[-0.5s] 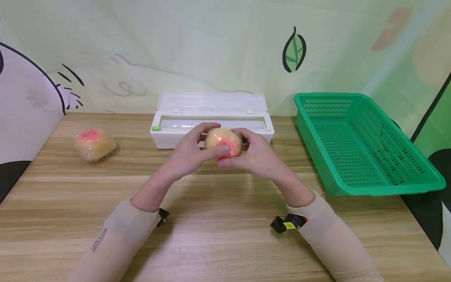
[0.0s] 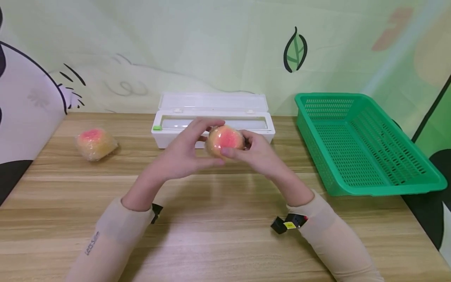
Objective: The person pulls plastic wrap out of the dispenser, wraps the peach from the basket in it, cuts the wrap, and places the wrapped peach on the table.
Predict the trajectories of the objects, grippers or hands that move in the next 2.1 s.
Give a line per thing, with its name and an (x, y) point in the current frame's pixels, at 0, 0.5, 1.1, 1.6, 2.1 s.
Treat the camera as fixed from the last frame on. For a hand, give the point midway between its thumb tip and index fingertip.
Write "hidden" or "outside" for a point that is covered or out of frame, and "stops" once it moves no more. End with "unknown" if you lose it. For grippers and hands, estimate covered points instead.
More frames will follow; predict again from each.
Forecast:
plastic-wrapped peach: (225, 143) (223, 148) (200, 159) (151, 157) (121, 162)
left hand: (222, 143) (222, 151) (202, 158) (156, 153) (129, 158)
right hand: (220, 143) (219, 146) (225, 162) (233, 163) (238, 164)

